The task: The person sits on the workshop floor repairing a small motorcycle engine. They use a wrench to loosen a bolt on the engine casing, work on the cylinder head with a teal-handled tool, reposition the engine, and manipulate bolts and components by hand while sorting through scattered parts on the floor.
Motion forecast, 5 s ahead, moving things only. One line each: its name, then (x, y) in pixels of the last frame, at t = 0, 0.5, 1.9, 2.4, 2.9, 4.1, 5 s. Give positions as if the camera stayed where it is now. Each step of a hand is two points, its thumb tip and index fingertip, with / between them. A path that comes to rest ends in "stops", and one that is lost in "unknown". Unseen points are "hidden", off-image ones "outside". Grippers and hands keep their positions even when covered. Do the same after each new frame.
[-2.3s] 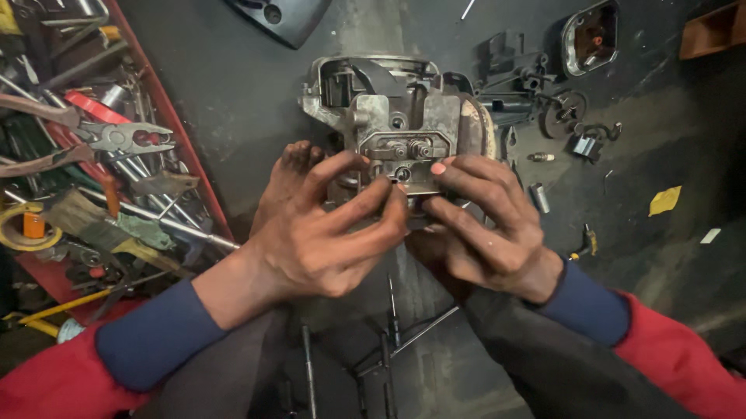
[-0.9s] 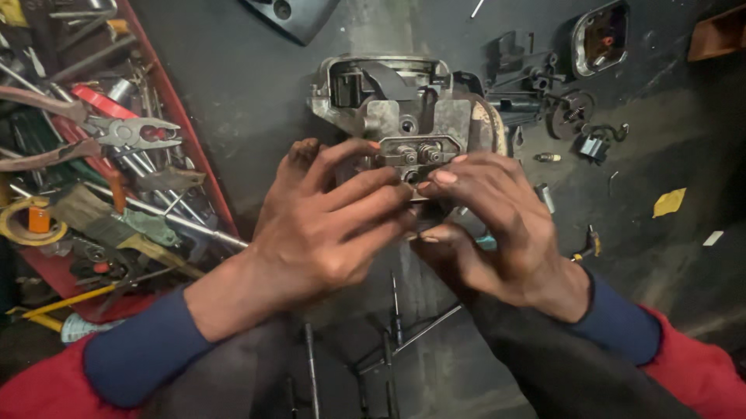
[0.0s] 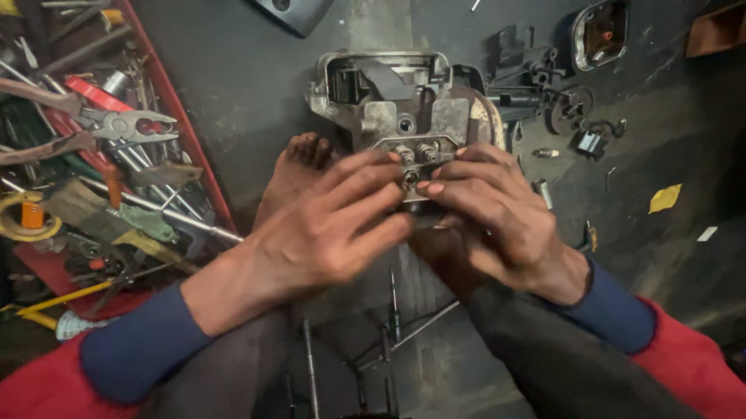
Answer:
small grey metal engine: (408, 140) (400, 144) (412, 144) (394, 171) (395, 170) (390, 158) (393, 162)
thin steel pin: (476, 5) (476, 5) (476, 5) (476, 5) hidden (429, 64) (431, 83)
left hand: (389, 235)/(407, 213) (410, 245)/(426, 187) (391, 83)/(381, 63) (381, 81)/(379, 95) (385, 87)/(381, 91) (405, 77)/(412, 72) (408, 68)/(388, 71)
right hand: (445, 220)/(438, 185) (434, 228)/(463, 150) (440, 87)/(428, 54) (438, 99)/(431, 90) (471, 8)/outside (450, 62)/(447, 56) (450, 81)/(454, 66)

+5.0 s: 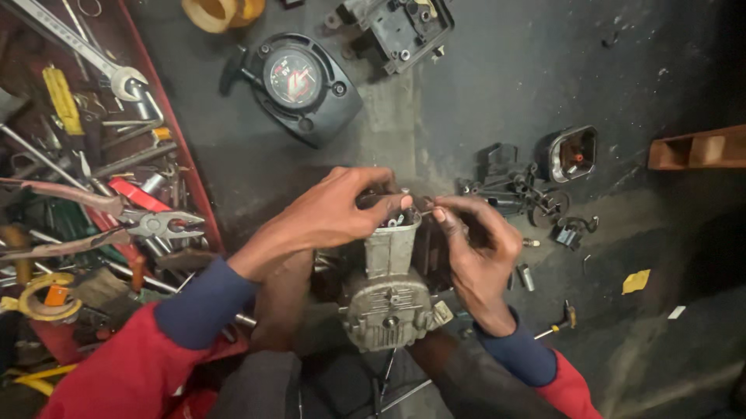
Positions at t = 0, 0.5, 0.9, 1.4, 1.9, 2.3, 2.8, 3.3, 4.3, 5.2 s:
thin steel pin: (425, 212) (424, 212) (427, 212) (427, 210) (431, 199) (431, 199) (443, 204) (424, 202) (386, 198) (399, 198)
left hand: (407, 203)/(390, 190) (409, 201)/(405, 190) (400, 198)/(411, 209) (405, 196)/(413, 204) (393, 214)/(393, 191) (383, 220)/(397, 195) (369, 227)/(400, 194) (371, 205)/(379, 189) (380, 218)/(367, 205) (377, 214)/(386, 196)
right hand: (441, 211)/(445, 200) (441, 210)/(452, 203) (443, 206)/(455, 202) (442, 205)/(454, 199) (440, 207)/(453, 202) (437, 209)/(449, 203) (452, 202)/(458, 195) (437, 197)/(426, 186) (409, 195)/(403, 203) (423, 186)/(412, 206)

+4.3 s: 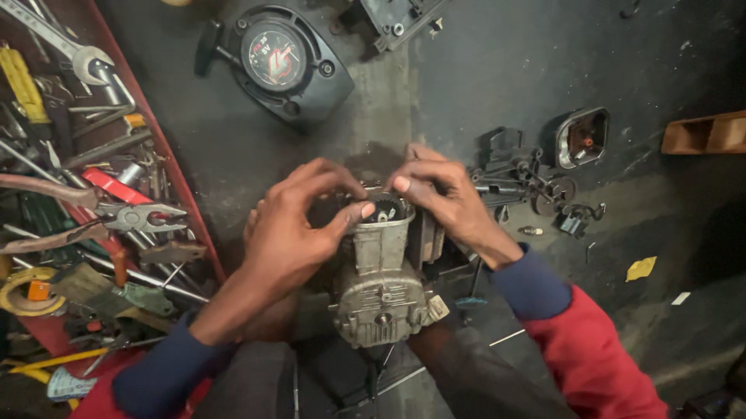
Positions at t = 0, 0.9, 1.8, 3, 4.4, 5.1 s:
left hand: (369, 210)/(357, 196) (366, 206)/(376, 186) (377, 210)/(380, 190) (379, 206)/(381, 186) (373, 205)/(383, 191) (376, 205)/(383, 192)
right hand: (401, 184)/(395, 192) (416, 174)/(406, 195) (421, 184)/(415, 177) (404, 272)/(387, 233) (391, 254)/(402, 218) (482, 270)/(513, 245)

